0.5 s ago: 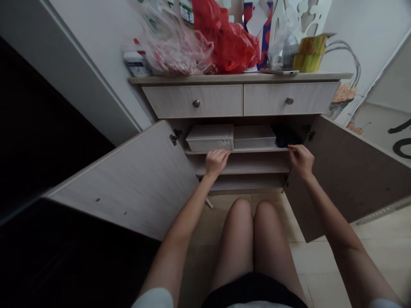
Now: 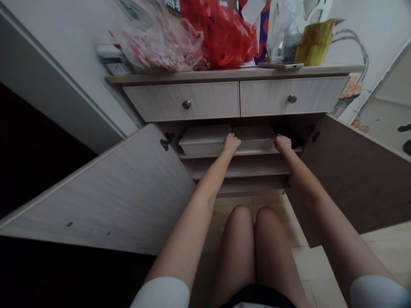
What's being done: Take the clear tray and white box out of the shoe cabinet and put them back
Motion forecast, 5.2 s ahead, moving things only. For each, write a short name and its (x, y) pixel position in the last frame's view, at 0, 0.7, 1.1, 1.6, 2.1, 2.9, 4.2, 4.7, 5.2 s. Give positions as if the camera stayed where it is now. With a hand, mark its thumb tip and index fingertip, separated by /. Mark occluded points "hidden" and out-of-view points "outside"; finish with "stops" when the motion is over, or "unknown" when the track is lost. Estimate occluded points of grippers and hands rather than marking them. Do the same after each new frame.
clear plastic tray: (254, 139) (261, 147) (256, 192) (254, 203) stops
dark folded umbrella: (285, 137) (285, 137) (285, 137) (285, 137) (285, 137) (279, 137) (251, 191) stops
black folded umbrella: hidden hidden hidden hidden hidden (289, 138) (289, 138) (286, 136) (279, 142)
left hand: (237, 143)/(238, 146) (237, 158)/(239, 158) (227, 210)/(231, 208) (224, 203)/(226, 198) (228, 203)/(229, 199) stops
right hand: (275, 141)/(274, 140) (290, 155)/(287, 155) (290, 205)/(286, 206) (286, 215)/(284, 218) (282, 148)/(283, 146) (280, 147)/(284, 142) (269, 189)/(265, 185) (285, 148)/(290, 142) (286, 145)/(289, 147)

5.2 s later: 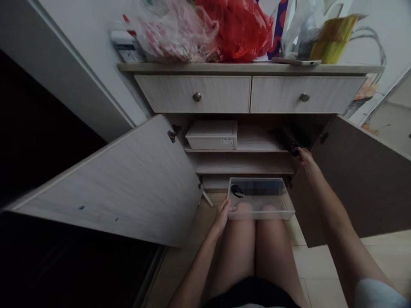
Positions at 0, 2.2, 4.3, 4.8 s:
white box: (213, 135) (213, 135) (212, 137) (221, 138)
black folded umbrella: (287, 141) (256, 194) (259, 201) (260, 198)
black folded umbrella: (301, 135) (297, 135) (261, 191) (261, 190)
left hand: (231, 199)/(232, 195) (231, 198)/(234, 197) (193, 135)/(183, 136) unknown
right hand: (293, 144)/(296, 147) (298, 144)/(300, 144) (285, 190)/(277, 195) (286, 189)/(277, 193)

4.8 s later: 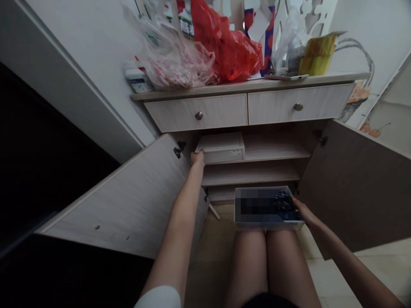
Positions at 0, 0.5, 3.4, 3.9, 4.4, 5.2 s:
white box: (223, 150) (231, 150) (253, 167) (251, 151) (250, 151) (249, 143)

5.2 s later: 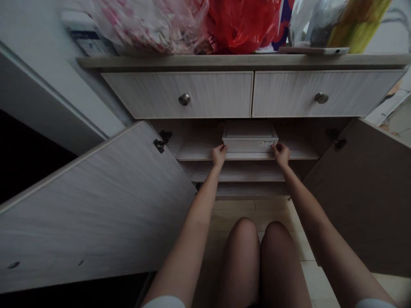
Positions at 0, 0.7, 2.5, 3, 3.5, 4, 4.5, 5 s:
left cabinet door: (103, 210) (103, 210) (103, 210) (103, 210) (151, 202) (199, 183) (207, 170) (206, 165)
right cabinet door: (366, 195) (366, 195) (366, 195) (365, 199) (363, 205) (322, 188) (302, 178) (299, 169)

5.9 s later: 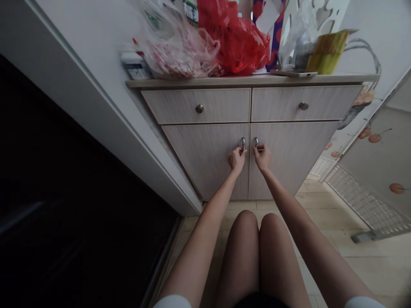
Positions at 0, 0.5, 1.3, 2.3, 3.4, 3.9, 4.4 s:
left cabinet door: (212, 160) (212, 163) (212, 163) (211, 165) (159, 203) (143, 204) (131, 193)
right cabinet door: (288, 159) (289, 163) (289, 163) (288, 162) (322, 183) (361, 189) (355, 186)
left hand: (245, 150)/(244, 151) (243, 150)/(239, 146) (234, 168)/(230, 156) (242, 155)/(243, 153) (124, 230)/(119, 229) (102, 230)/(96, 231) (187, 190)/(185, 180)
right hand: (255, 146)/(257, 149) (255, 148)/(260, 145) (265, 171)/(265, 151) (259, 153)/(260, 154) (354, 215)/(357, 209) outside unknown

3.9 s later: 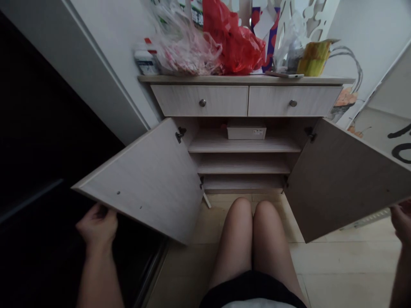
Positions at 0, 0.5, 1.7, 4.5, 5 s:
left cabinet door: (151, 184) (140, 173) stops
white box: (247, 132) (247, 132) (220, 136) (211, 135) (210, 136)
left hand: (118, 202)/(112, 203) (191, 169)/(189, 162) (213, 143)/(211, 137) (201, 142)/(201, 137) (201, 142)/(201, 137)

